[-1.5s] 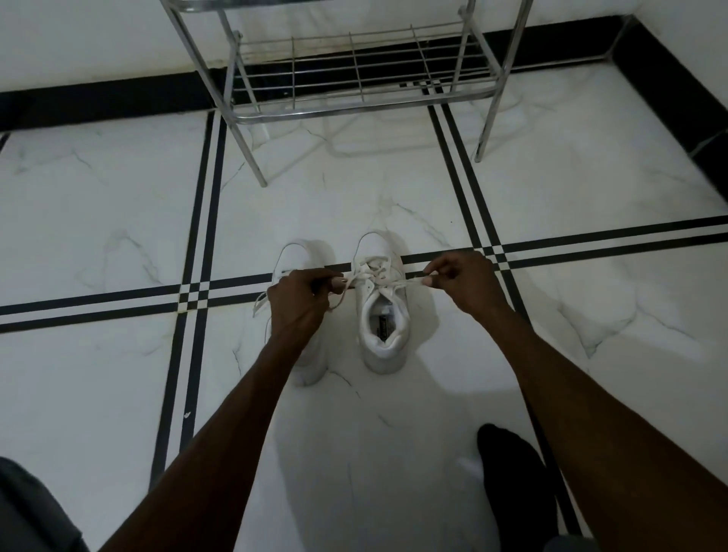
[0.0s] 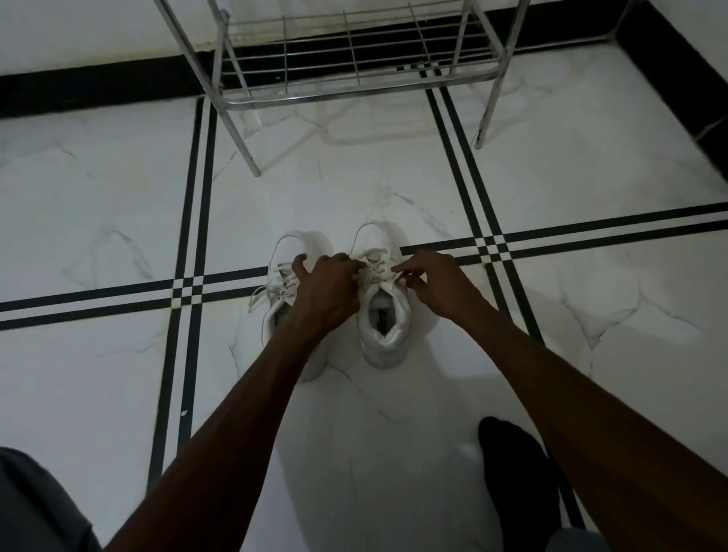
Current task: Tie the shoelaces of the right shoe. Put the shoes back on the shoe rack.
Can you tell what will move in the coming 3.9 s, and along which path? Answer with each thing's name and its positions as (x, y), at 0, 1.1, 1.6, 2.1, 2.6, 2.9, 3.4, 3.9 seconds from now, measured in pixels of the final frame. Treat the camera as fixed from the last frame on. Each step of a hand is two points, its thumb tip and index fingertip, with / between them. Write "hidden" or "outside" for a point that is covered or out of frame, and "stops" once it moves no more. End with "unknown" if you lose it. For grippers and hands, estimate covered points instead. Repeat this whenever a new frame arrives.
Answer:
white lace-up sneaker: (293, 305) (293, 305) (287, 310) (307, 295) (321, 110) outside outside outside
white lace-up sneaker: (381, 295) (381, 296) (352, 296) (362, 285) (409, 138) outside outside outside
left hand: (354, 287)/(364, 272) (313, 273)/(301, 263) (291, 321)/(267, 301) (295, 307)/(293, 296) (293, 167)/(287, 164) outside outside outside
right hand: (405, 279)/(396, 272) (376, 309)/(391, 276) (362, 305)/(368, 286) (371, 295)/(378, 272) (433, 164)/(436, 119) outside outside outside

